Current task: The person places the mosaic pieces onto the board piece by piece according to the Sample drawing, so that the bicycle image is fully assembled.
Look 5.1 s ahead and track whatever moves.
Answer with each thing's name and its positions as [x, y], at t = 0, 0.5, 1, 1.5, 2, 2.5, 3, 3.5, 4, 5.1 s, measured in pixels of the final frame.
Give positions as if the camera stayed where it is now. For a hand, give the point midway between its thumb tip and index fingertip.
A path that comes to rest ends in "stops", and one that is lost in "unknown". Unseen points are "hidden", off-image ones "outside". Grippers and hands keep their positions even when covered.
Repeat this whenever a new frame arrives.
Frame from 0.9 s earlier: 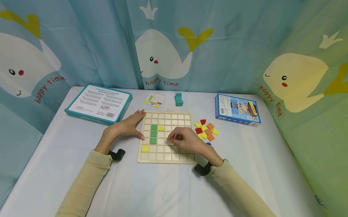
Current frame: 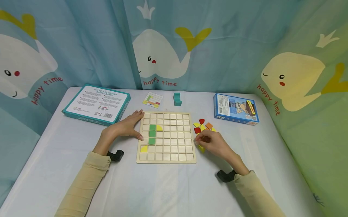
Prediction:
yellow quarter-circle tile: [200, 143] [200, 143] [200, 144] [200, 144] [199, 146] [191, 143] [180, 142] [169, 145] [156, 147] [150, 149]
right hand: [203, 143] [206, 144] [206, 144] [206, 144] [205, 145] [197, 144] [186, 143] [176, 143] [162, 146] [156, 147]

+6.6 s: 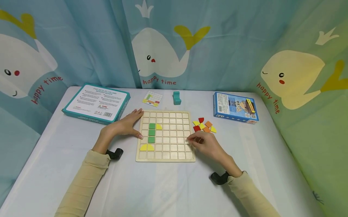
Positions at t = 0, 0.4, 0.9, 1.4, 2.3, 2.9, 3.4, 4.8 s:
yellow quarter-circle tile: [197, 135] [197, 135] [197, 135] [197, 134] [191, 133] [175, 138] [162, 142] [142, 154]
right hand: [196, 142] [202, 139] [205, 136] [203, 135] [197, 134] [182, 137] [169, 142] [149, 153]

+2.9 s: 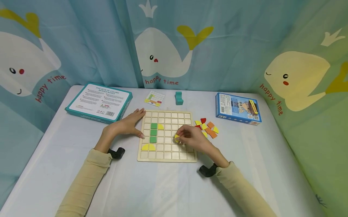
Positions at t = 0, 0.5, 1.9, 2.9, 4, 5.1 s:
yellow quarter-circle tile: [177, 138] [164, 142] [143, 154] stops
right hand: [183, 138] [171, 142] [151, 153] [154, 151] [200, 141] [212, 134]

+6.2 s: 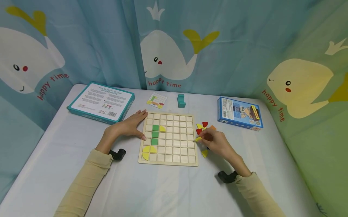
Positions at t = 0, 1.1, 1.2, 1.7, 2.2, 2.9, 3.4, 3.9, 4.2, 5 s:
yellow quarter-circle tile: [198, 139] [169, 151] [165, 153] [155, 156] stops
right hand: [207, 139] [176, 151] [173, 152] [163, 154] [159, 156] [159, 154] [160, 154] [175, 153] [189, 149] [220, 142]

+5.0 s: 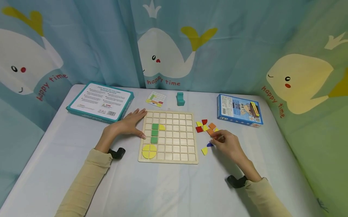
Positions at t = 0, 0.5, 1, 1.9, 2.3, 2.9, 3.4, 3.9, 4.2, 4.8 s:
orange square tile: [214, 136] [215, 137] [212, 137] [200, 137] [185, 139] [171, 143] [163, 147] stops
right hand: [219, 139] [224, 138] [220, 138] [207, 135] [195, 138] [180, 142] [171, 147] [169, 149] [169, 149] [181, 134]

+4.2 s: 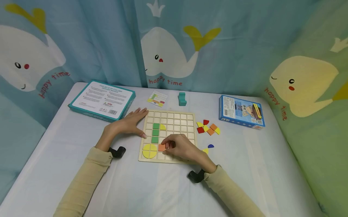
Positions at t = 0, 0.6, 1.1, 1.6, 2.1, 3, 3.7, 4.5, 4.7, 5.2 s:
orange square tile: [214, 127] [214, 127] [214, 127] [214, 127] [214, 127] [215, 127] [211, 125] [192, 130] [186, 132] [177, 140]
right hand: [169, 149] [182, 135] [199, 125] [211, 123] [220, 125] [220, 126] [217, 122] [199, 129] [195, 132] [186, 140]

